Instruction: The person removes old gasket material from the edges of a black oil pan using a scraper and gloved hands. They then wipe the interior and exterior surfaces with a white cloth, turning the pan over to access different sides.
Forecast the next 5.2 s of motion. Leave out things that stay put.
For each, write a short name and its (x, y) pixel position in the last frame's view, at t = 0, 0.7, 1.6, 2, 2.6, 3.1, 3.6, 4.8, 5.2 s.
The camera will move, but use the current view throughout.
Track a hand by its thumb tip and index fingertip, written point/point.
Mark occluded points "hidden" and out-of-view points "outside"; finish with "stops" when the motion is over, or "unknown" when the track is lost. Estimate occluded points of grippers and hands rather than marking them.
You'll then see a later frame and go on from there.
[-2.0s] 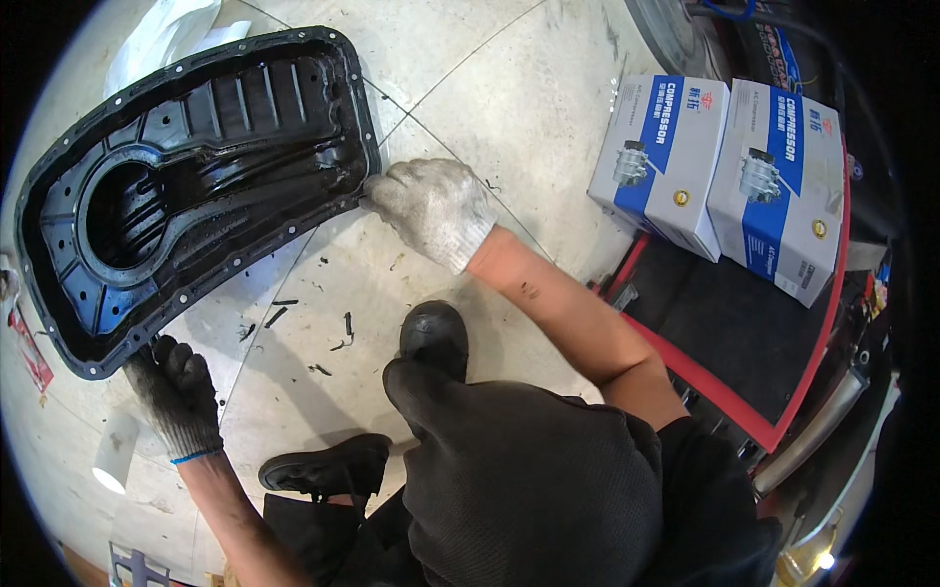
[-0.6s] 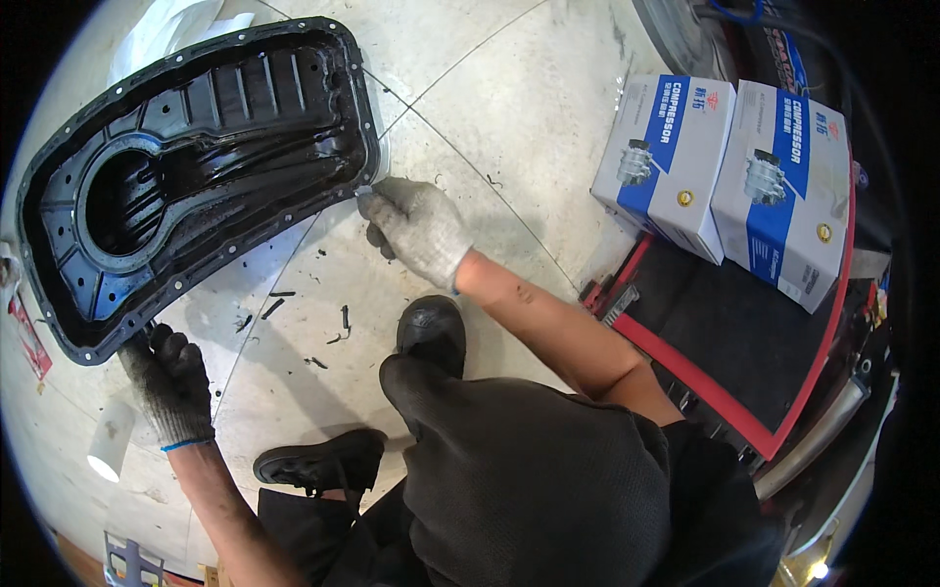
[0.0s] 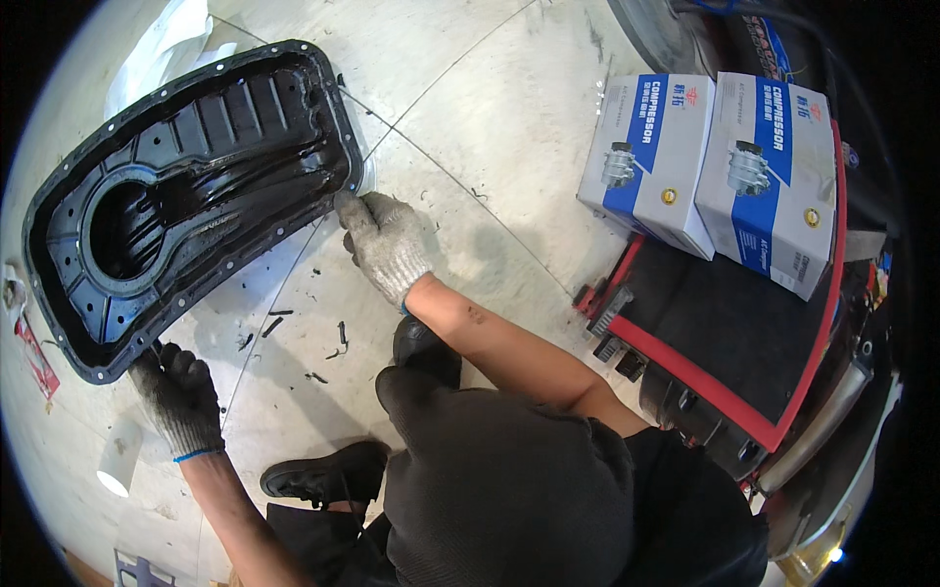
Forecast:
black oil pan: (194, 203) (195, 202) (197, 204) (195, 203) (185, 216) (178, 206) (183, 203) (186, 224) (186, 221)
small scraper blade: (344, 197) (371, 146) (372, 171) (371, 171) (363, 214) (330, 240) (300, 229) (328, 283) (338, 285)
left hand: (133, 338)/(151, 353) (133, 345)/(151, 350) (135, 353)/(153, 359) (137, 342)/(156, 352) (102, 344)/(114, 343) (86, 329)/(95, 323) (100, 340)/(97, 317) (91, 335)/(101, 331) (90, 339)/(100, 334)
right hand: (341, 201)/(349, 226) (385, 150)/(388, 147) (373, 181)/(380, 195) (364, 186)/(357, 213) (370, 222)/(366, 214) (344, 242)/(340, 232) (331, 244)/(326, 229) (337, 291)/(339, 268) (323, 329)/(347, 306)

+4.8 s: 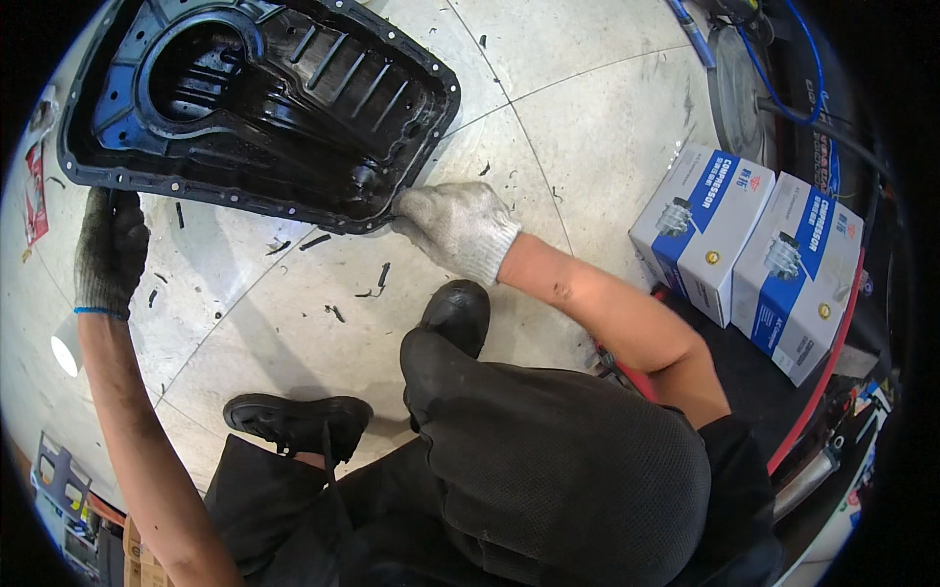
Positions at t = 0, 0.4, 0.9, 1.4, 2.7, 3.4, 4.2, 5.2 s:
black oil pan: (257, 110) (256, 109) (253, 107) (255, 103) (204, 124) (188, 136) (223, 134) (218, 131)
small scraper blade: (389, 220) (395, 227) (402, 236) (463, 164) (371, 141) (383, 137) (395, 133) (413, 161)
left hand: (106, 183)/(118, 182) (102, 187)/(115, 186) (113, 221)/(123, 187) (116, 248)/(130, 218) (277, 290)/(277, 273) (298, 267)/(312, 267) (270, 293)/(256, 279) (284, 270)/(289, 265)
right hand: (397, 231)/(405, 211) (367, 263)/(395, 252) (414, 269)/(422, 236) (449, 201)/(463, 172) (393, 164)/(396, 141) (269, 113)/(269, 95) (413, 150)/(411, 138) (417, 180)/(442, 176)

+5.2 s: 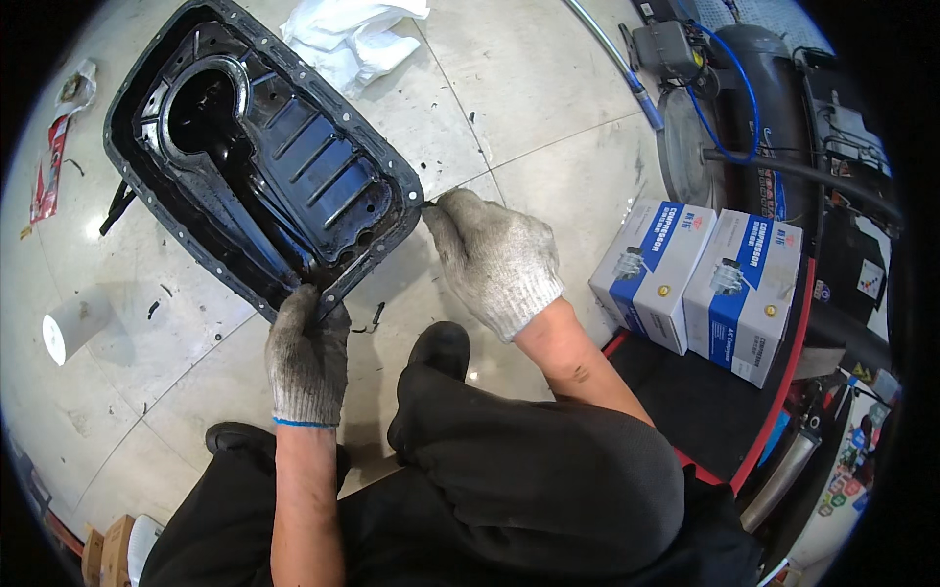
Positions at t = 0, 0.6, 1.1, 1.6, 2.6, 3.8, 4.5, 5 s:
black oil pan: (258, 158) (271, 157) (270, 155) (248, 168) (117, 192) (130, 191) (126, 181) (130, 208)
small scraper blade: (426, 205) (424, 234) (417, 240) (392, 263) (84, 325) (112, 353) (145, 335) (173, 363)
left hand: (299, 293)/(302, 290) (319, 283)/(326, 284) (328, 286)/(333, 280) (294, 321)/(292, 313) (32, 258)/(37, 232) (28, 249)/(36, 226) (26, 240)/(37, 227) (42, 275)/(49, 267)
right hand: (430, 220)/(446, 220) (433, 238)/(441, 244) (423, 247)/(413, 268) (403, 271)/(406, 273) (97, 311)/(86, 287) (121, 350)/(113, 333) (177, 355)/(173, 317) (203, 390)/(183, 342)

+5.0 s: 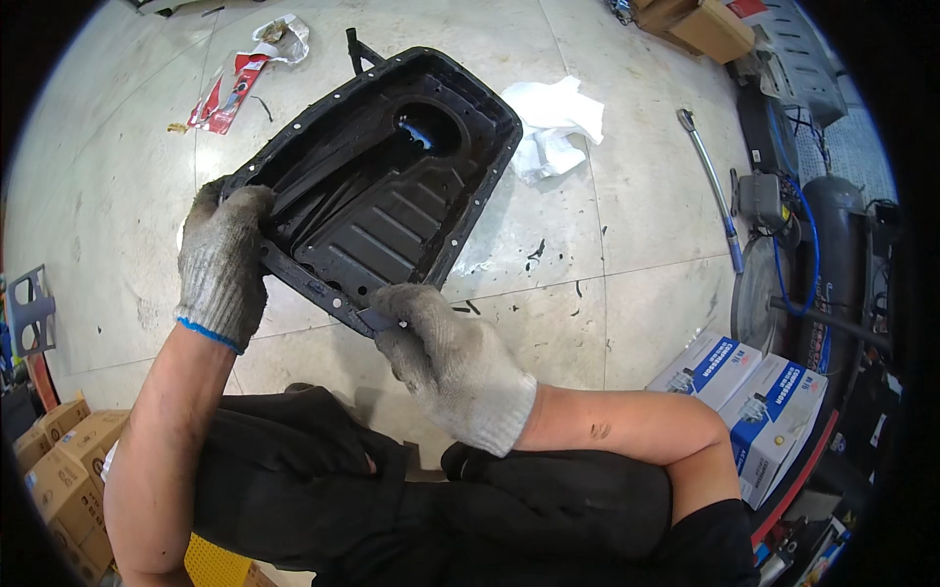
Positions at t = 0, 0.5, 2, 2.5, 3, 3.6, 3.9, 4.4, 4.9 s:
black oil pan: (374, 191) (381, 190) (379, 206) (385, 215) (387, 240) (397, 269) (388, 261) (405, 271) (404, 271)
small scraper blade: (374, 318) (383, 304) (435, 318) (422, 340) (409, 375) (408, 435) (442, 405) (483, 402) hidden
left hand: (264, 185)/(261, 182) (269, 203)/(266, 198) (253, 241)/(246, 216) (256, 237)/(248, 219) (253, 254)/(241, 235) (267, 252)/(260, 237) (261, 248)/(255, 232) (288, 248)/(262, 218) (287, 251)/(266, 221)
right hand: (394, 347)/(390, 308) (392, 334)/(415, 304) (449, 328)/(452, 320) (427, 347)/(435, 363) (413, 386)/(417, 396) (436, 421)/(427, 406) (474, 403)/(466, 388) (508, 402)/(489, 389) (488, 352)/(477, 313)

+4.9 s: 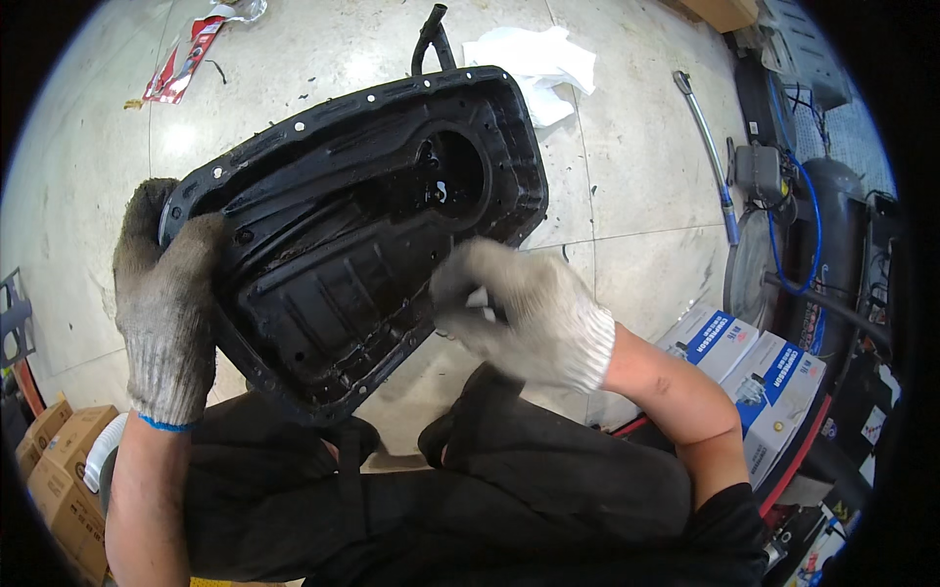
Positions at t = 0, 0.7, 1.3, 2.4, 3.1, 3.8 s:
left hand: (212, 221)/(197, 188) (207, 222)/(177, 192) (207, 219)/(194, 198) (209, 234)/(190, 200) (209, 235)/(203, 215) (209, 223)/(191, 200)
right hand: (459, 329)/(445, 282) (480, 314)/(456, 278) (434, 304)/(428, 267) (465, 464)/(453, 423) (359, 422)/(359, 383) (424, 443)/(416, 426)

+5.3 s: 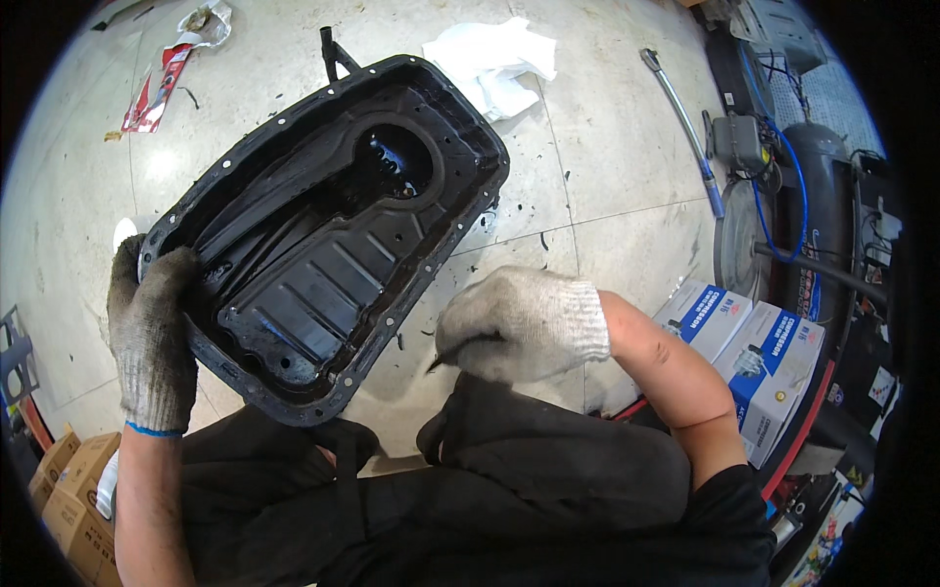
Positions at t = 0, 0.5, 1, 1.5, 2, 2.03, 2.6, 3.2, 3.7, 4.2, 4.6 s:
black oil pan: (326, 238) (329, 239) (330, 243) (327, 240) (321, 238) (320, 238) (332, 240) (354, 257) (384, 246) (377, 246) (376, 248)
small scraper blade: (439, 361) (417, 303) (402, 323) (447, 293) (481, 270) (487, 265) (485, 277) (474, 284) (495, 380) (454, 392) (440, 401)
left hand: (177, 254)/(166, 228) (179, 259)/(164, 236) (183, 268)/(157, 248) (170, 266)/(164, 245) (163, 265)/(164, 251) (163, 264)/(164, 250) (189, 278)/(180, 260) (312, 406)/(292, 370) (355, 414)/(364, 378) (369, 417)/(381, 391) (364, 414)/(376, 390)
right hand: (464, 356)/(447, 349) (429, 305)/(442, 316) (411, 325)/(414, 333) (439, 393)/(468, 376) (476, 285)/(505, 273) (481, 286)/(509, 272) (501, 283)/(493, 287) (501, 299)/(488, 295) (530, 421)/(513, 381) (491, 413)/(466, 365) (479, 432)/(456, 405)

